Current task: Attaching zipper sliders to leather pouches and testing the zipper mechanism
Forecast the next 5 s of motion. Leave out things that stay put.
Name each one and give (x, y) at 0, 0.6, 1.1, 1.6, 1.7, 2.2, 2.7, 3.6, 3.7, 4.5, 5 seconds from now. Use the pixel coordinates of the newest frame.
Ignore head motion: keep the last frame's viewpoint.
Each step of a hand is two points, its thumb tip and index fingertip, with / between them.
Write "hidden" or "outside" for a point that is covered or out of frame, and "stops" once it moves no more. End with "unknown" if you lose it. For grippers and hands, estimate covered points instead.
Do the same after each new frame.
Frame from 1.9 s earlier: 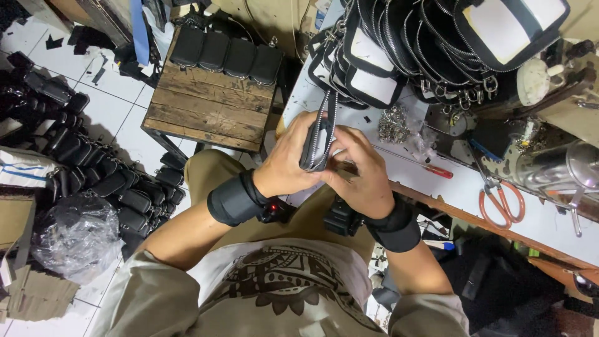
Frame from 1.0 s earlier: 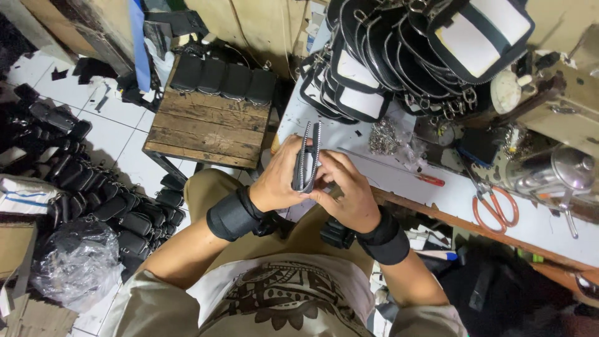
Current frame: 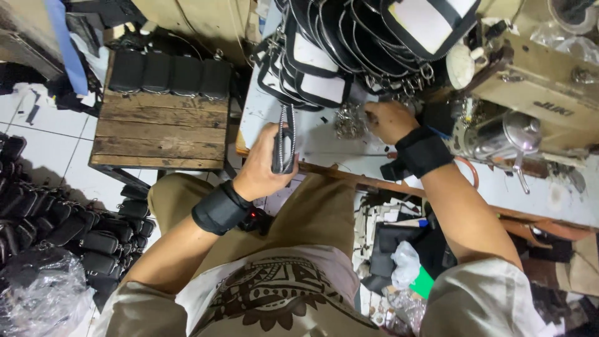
black leather zip pouch: (284, 145) (282, 141) (287, 143) (302, 142) (305, 140) (308, 151) (304, 158) (288, 158) (287, 159) (283, 153) (280, 153)
long red-handled screwdriver: (356, 154) (360, 177) (371, 177) (382, 168) (384, 167) (386, 159) stops
metal zipper slider: hidden hidden hidden hidden hidden hidden hidden (313, 136) (311, 137) (306, 124) (305, 125)
left hand: (295, 157)/(286, 128) (296, 155)/(287, 122) (299, 158)/(292, 123) (312, 155)/(307, 123) (314, 157)/(309, 121) (310, 163)/(313, 130) (319, 133)/(315, 127) (312, 141)/(308, 134) (311, 141)/(307, 134) (303, 130)/(304, 126) (303, 130)/(305, 126)
right hand: (371, 126)/(363, 113) (379, 125)/(372, 119) (393, 161)/(386, 155) (404, 153)/(405, 154) (395, 144)/(394, 143) (325, 130)/(324, 132) (329, 123)/(323, 129) (319, 136)/(317, 138) (317, 136)/(314, 139) (317, 124)/(313, 120) (313, 122)/(309, 119)

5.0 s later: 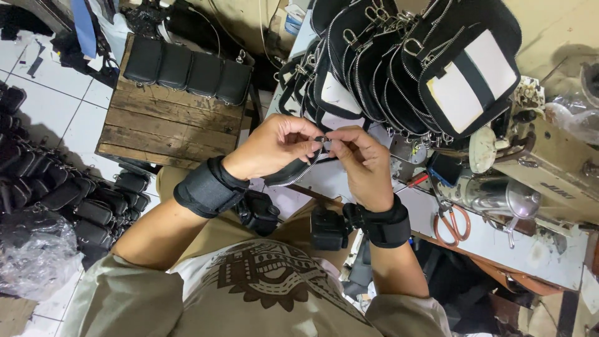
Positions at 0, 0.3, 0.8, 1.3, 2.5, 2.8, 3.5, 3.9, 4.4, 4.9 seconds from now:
metal zipper slider: (325, 142) (325, 140) (322, 143) (323, 146) (321, 145) (321, 144) (318, 145) (315, 149) stops
left hand: (321, 147)/(323, 143) (320, 147)/(323, 144) (317, 152)/(323, 144) (315, 150)/(322, 142) (316, 143)/(316, 148) stops
right hand: (334, 141)/(330, 137) (332, 140)/(331, 133) (328, 139)/(325, 134) (327, 139)/(323, 134) (334, 148)/(329, 146) (334, 149)/(329, 147) (327, 149)/(325, 146) (315, 155)/(322, 156) (312, 155)/(319, 161) (310, 155)/(318, 164)

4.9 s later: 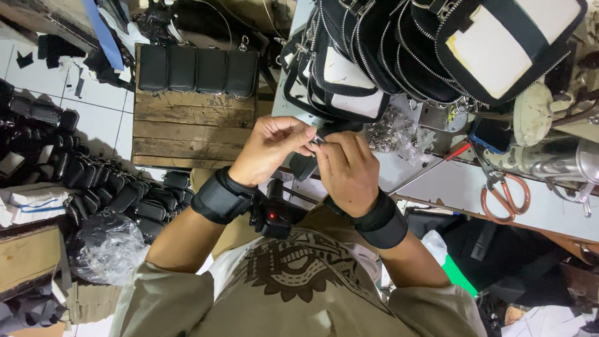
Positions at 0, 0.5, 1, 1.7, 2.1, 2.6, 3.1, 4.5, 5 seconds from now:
black leather zip pouch: (304, 162) (308, 163) (306, 163) (317, 166) (316, 165) (298, 147) (296, 151) (293, 148) (304, 139)
long red-handled screwdriver: (424, 171) (424, 171) (424, 171) (424, 171) (424, 171) (424, 171) (406, 178) (416, 147) (418, 149)
metal zipper slider: (317, 139) (319, 140) (315, 136) (321, 137) (320, 134) (320, 123) (322, 129) (316, 135) (317, 138)
left hand: (316, 131)/(317, 138) (320, 135)/(320, 139) (314, 125)/(313, 141) (320, 136)/(321, 142) (316, 132)/(322, 139) (315, 113)/(313, 125) (316, 122)/(317, 132) (321, 114)/(311, 124) (329, 107)/(319, 120)
right hand: (315, 144)/(325, 152) (316, 143)/(324, 149) (313, 144)/(325, 146) (321, 141)/(326, 145) (322, 140)/(327, 140) (396, 195)/(387, 182) (394, 172)/(385, 171) (309, 149)/(336, 153) (319, 134)/(346, 149)

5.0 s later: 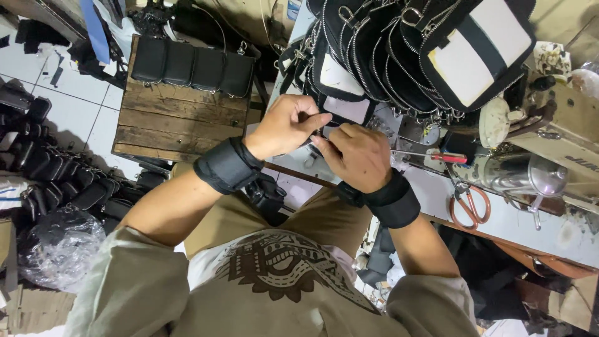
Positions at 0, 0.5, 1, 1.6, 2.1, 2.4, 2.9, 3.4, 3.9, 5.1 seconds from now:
black leather zip pouch: (301, 143) (299, 139) (310, 147) (309, 136) (310, 135) (308, 137) (308, 139) (308, 132) (310, 135) (317, 139)
long red-handled screwdriver: (404, 153) (396, 150) (396, 159) (398, 166) (403, 162) (402, 161) (398, 161) (398, 160) (397, 162) (401, 159)
metal zipper slider: (314, 143) (310, 165) (307, 185) (303, 176) (307, 175) (307, 174) (309, 175) (308, 175) (310, 179) (320, 154)
left hand: (326, 116)/(316, 127) (311, 80)/(310, 103) (324, 131)/(315, 110) (318, 140)/(326, 101) (315, 141)/(320, 98) (314, 130)/(317, 106) (310, 125)/(309, 113) (317, 139)/(314, 98) (313, 150)/(316, 99) (321, 171)/(321, 98)
right hand: (317, 138)/(339, 154) (305, 150)/(327, 159) (313, 146)/(333, 154) (308, 159)/(330, 167) (308, 157)/(332, 165) (304, 159)/(330, 166) (305, 159)/(330, 166) (308, 156)/(329, 161) (310, 158)/(329, 160) (318, 156)/(336, 156)

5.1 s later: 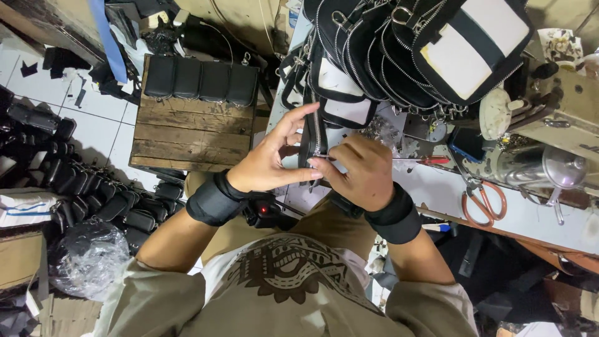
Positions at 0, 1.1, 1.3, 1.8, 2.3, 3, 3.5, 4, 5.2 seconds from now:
black leather zip pouch: (313, 142) (297, 161) (292, 166) (292, 163) (297, 167) (301, 173) (304, 173) (308, 173) (311, 169)
long red-handled screwdriver: (395, 159) (401, 159) (404, 155) (367, 162) stops
metal zipper slider: (316, 157) (318, 147) (312, 153) (309, 144) (309, 146) (309, 147) (307, 147) (308, 147) (309, 141)
left hand: (319, 174)/(315, 101) (327, 132)/(323, 139) (322, 141)/(319, 149) (311, 130)/(308, 139) (309, 137)/(307, 145) (309, 135)/(311, 146) (310, 135)/(311, 147) (309, 137)/(311, 145) (306, 129)/(307, 137)
right hand: (314, 159)/(333, 158) (313, 157)/(334, 162) (315, 151)/(337, 158) (300, 158)/(314, 153) (307, 153)/(314, 158) (310, 152)/(317, 160) (309, 155)/(317, 162) (310, 156)/(317, 161) (313, 146)/(319, 155)

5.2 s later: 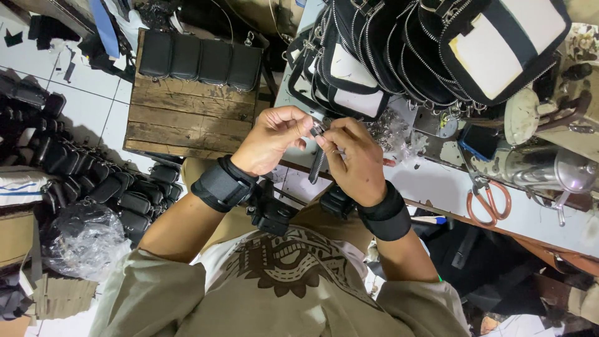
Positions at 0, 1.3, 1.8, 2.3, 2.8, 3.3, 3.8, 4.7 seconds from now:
right hand: (321, 136)/(327, 146) (336, 131)/(333, 137) (331, 132)/(328, 134) (318, 144)/(324, 145) stops

